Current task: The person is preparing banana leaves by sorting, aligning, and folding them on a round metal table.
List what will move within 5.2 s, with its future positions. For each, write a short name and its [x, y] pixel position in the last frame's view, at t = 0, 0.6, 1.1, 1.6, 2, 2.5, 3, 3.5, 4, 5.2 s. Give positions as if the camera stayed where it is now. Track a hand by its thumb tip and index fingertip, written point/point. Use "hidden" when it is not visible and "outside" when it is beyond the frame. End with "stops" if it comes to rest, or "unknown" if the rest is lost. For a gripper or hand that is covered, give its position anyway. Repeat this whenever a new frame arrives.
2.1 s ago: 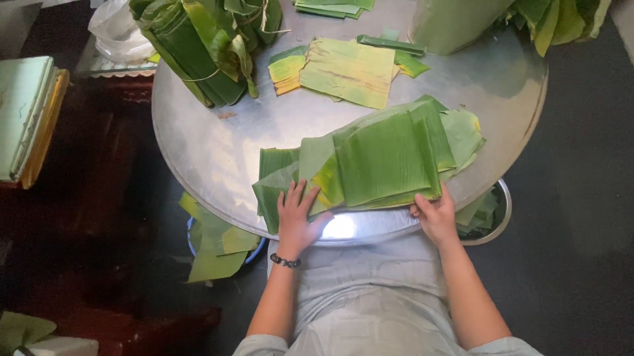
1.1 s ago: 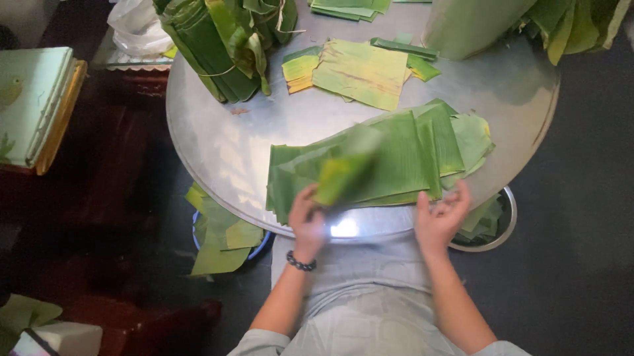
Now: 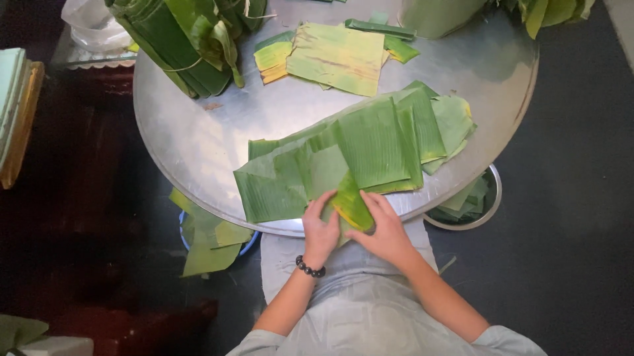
pale banana leaf with yellowed edge: [339, 190] [335, 199] [370, 188] [376, 240] [350, 182] [344, 175] [336, 178] [337, 178] [338, 178] [349, 176]
left hand: [337, 212]/[335, 191] [328, 209]/[327, 202] [302, 201]/[301, 194] [318, 217]/[315, 184] [281, 173]/[267, 153] [368, 219]/[368, 190] [359, 217]/[375, 200] [360, 219]/[373, 199] [358, 220]/[372, 200] [357, 221]/[376, 196]
right hand: [345, 233]/[362, 191] [346, 227]/[347, 210] [396, 199]/[395, 192] [441, 192]/[434, 183] [432, 159]/[437, 168] [428, 156]/[439, 152] [402, 184]/[405, 176] [409, 183]/[403, 174] [410, 179]/[403, 175] [447, 160]/[417, 163]

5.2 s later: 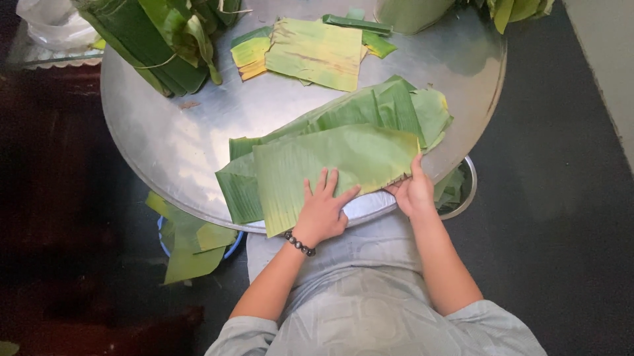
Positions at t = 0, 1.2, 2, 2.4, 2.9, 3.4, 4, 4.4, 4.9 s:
pale banana leaf with yellowed edge: [332, 170] [304, 174] [288, 176] [216, 171] [211, 177] stops
yellow-green banana leaf tip piece: hidden [482, 163] [396, 208] [343, 195] [330, 233] [331, 234] [298, 216] [334, 244] [442, 222]
thin yellow leaf strip: hidden [474, 201] [424, 216] [365, 199] [341, 224] [331, 217] [402, 224] hidden hidden
left hand: [341, 215]/[359, 189] [339, 214]/[357, 186] [243, 187]/[240, 183] [231, 195]/[178, 178] [315, 211]/[319, 210] [309, 202]/[305, 222] [263, 196]/[268, 211] [306, 214]/[312, 225] [265, 225]/[238, 188]
right hand: [425, 151]/[397, 155] [496, 167]/[481, 156] [414, 196]/[410, 194] [363, 195]/[358, 193] [355, 207]/[342, 189] [341, 206]/[343, 191] [411, 209]/[420, 220] [407, 234]/[387, 194] [459, 224]/[458, 231]

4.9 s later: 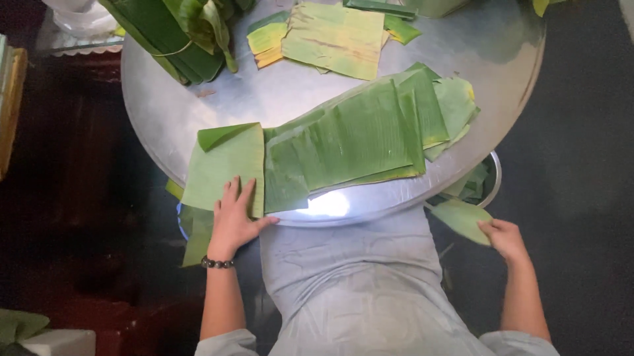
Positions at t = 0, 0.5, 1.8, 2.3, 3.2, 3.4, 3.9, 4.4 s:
pale banana leaf with yellowed edge: [226, 168] [181, 185] [207, 253] stops
yellow-green banana leaf tip piece: [462, 220] [464, 187] hidden hidden hidden hidden hidden hidden
small oval green banana leaf piece: hidden hidden [246, 191] [195, 225] [214, 228] [295, 212] [337, 201] [358, 197]
left hand: [279, 217]/[253, 179] [190, 224]/[199, 222] [268, 230]/[244, 193] [203, 231]/[216, 222] [236, 242]/[233, 231] [294, 224]/[292, 221] [308, 214]/[300, 207] [311, 218]/[303, 211]
right hand: [480, 223]/[478, 230] [469, 203]/[471, 201] [392, 227]/[400, 218] [299, 272]/[287, 256] [276, 237]/[269, 200] [310, 207]/[307, 198] [347, 206]/[352, 168] [394, 182]/[393, 182]

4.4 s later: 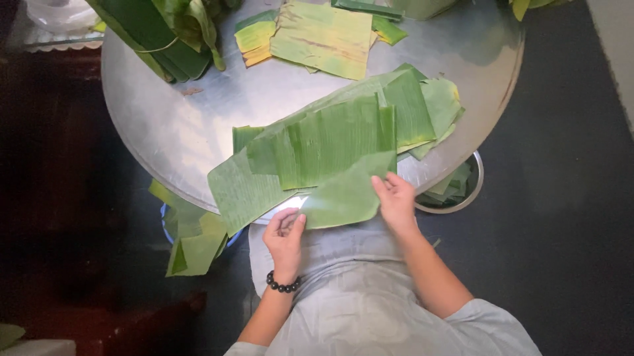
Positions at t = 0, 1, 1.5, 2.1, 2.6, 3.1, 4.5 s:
small oval green banana leaf piece: [347, 195] [445, 211] [458, 200] [460, 202] [450, 183] hidden hidden
long green banana leaf: [329, 141] [329, 141] [329, 141] [329, 141] [329, 141] [330, 146] [398, 114]
left hand: [301, 216]/[293, 210] [295, 206]/[288, 188] [293, 206]/[287, 189] [288, 205]/[285, 191] [290, 204]/[284, 186] [296, 188]/[288, 173] [330, 175]/[317, 163]
right hand: [381, 179]/[380, 180] [469, 207]/[469, 203] [483, 200]/[483, 195] [471, 215]/[478, 212] [416, 222]/[417, 221] [384, 192]/[387, 174] [473, 107]/[481, 106]

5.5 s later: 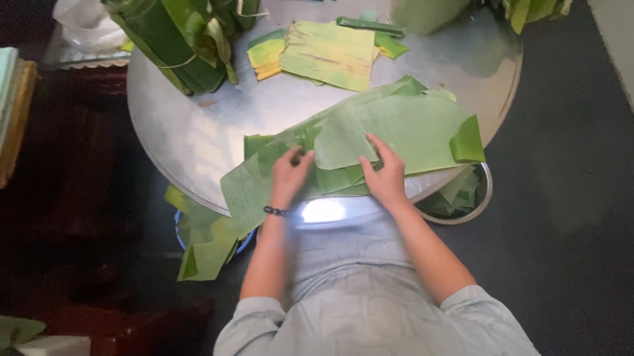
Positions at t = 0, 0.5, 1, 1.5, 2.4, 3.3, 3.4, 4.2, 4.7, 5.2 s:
long green banana leaf: [396, 133] [385, 141] [355, 156] [351, 157] hidden hidden hidden [384, 201] [407, 144] [392, 149]
rounded pale green leaf end piece: hidden hidden hidden hidden [271, 173] [269, 175] [263, 175] [230, 199] stops
left hand: [312, 152]/[302, 149] [277, 158]/[269, 151] [205, 190]/[199, 181] [269, 200]/[267, 186] [299, 173]/[288, 154] [301, 171]/[291, 150] [312, 184]/[308, 165] [206, 258]/[262, 240] [325, 224]/[294, 204] [277, 193]/[276, 194]
right hand: [361, 160]/[368, 134] [313, 186]/[314, 158] [427, 174]/[440, 162] [481, 155]/[494, 149] unknown

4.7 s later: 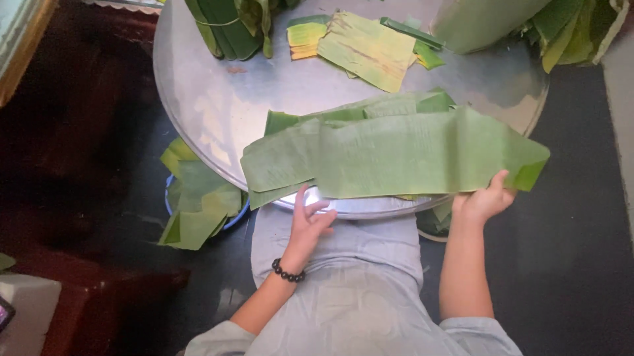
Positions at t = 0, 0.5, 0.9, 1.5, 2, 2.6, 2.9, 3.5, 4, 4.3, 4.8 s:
long green banana leaf: [421, 153] [408, 155] [379, 150] [395, 145] [376, 151] [360, 152] [361, 159] [360, 155] [361, 155] [360, 157] [337, 147]
small curled green leaf scrap: hidden hidden hidden hidden hidden [478, 195] [481, 194] [406, 70] [355, 89] stops
left hand: [332, 213]/[302, 188] [289, 174]/[288, 174] [351, 203]/[352, 178] [368, 201]/[367, 174] [409, 206]/[424, 183] [435, 209]/[467, 189] [438, 201]/[455, 187] [388, 209]/[401, 182] [359, 206]/[363, 186] stops
right hand: [506, 170]/[514, 164] [514, 179]/[524, 180] [488, 169]/[499, 169] [532, 170]/[523, 158] [509, 178]/[497, 184] [475, 196]/[475, 208] [483, 199]/[482, 213] [407, 124]/[429, 105] [460, 200]/[462, 201] [444, 200]/[477, 188] [364, 149]/[362, 146]

